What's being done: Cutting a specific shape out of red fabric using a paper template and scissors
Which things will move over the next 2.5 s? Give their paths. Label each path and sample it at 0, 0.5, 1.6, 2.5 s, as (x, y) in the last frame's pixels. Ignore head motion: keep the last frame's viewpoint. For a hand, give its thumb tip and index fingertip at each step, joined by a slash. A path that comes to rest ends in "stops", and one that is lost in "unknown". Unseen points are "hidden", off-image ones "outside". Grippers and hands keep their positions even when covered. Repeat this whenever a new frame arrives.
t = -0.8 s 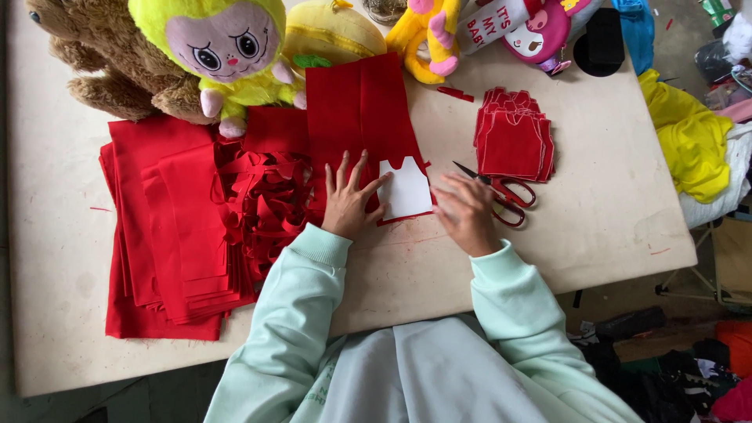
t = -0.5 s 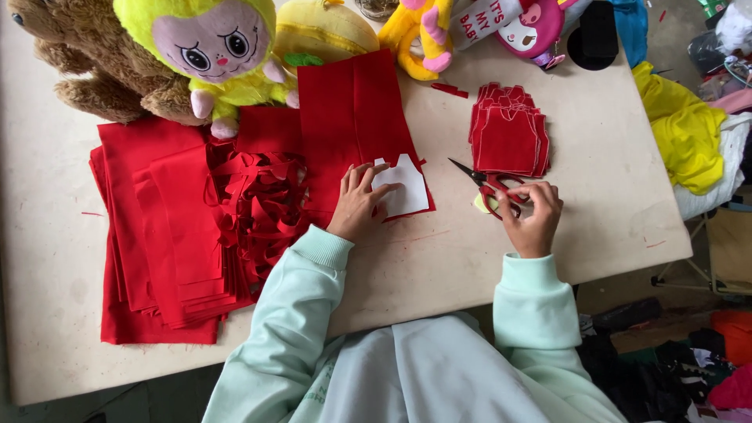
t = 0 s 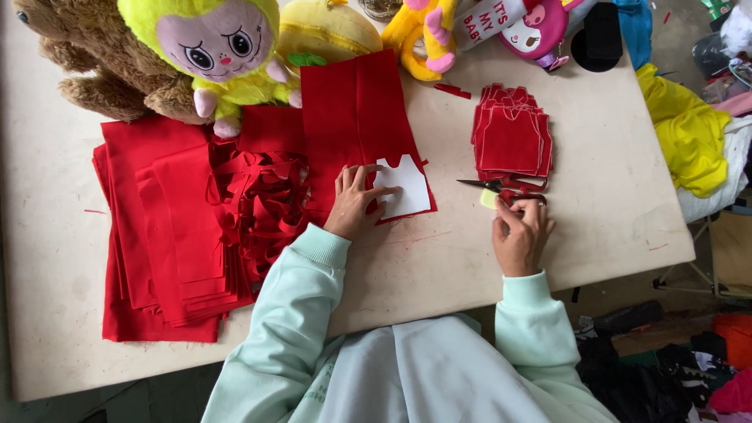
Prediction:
yellow tailor's chalk: (489, 199) (480, 197) (458, 214) (435, 201)
left hand: (380, 207)/(394, 192) (379, 204)/(393, 192) (393, 211)/(396, 189) (391, 218)/(392, 190)
right hand: (502, 213)/(495, 204) (464, 225)/(470, 205) (458, 228)/(459, 207) (435, 203)/(442, 200)

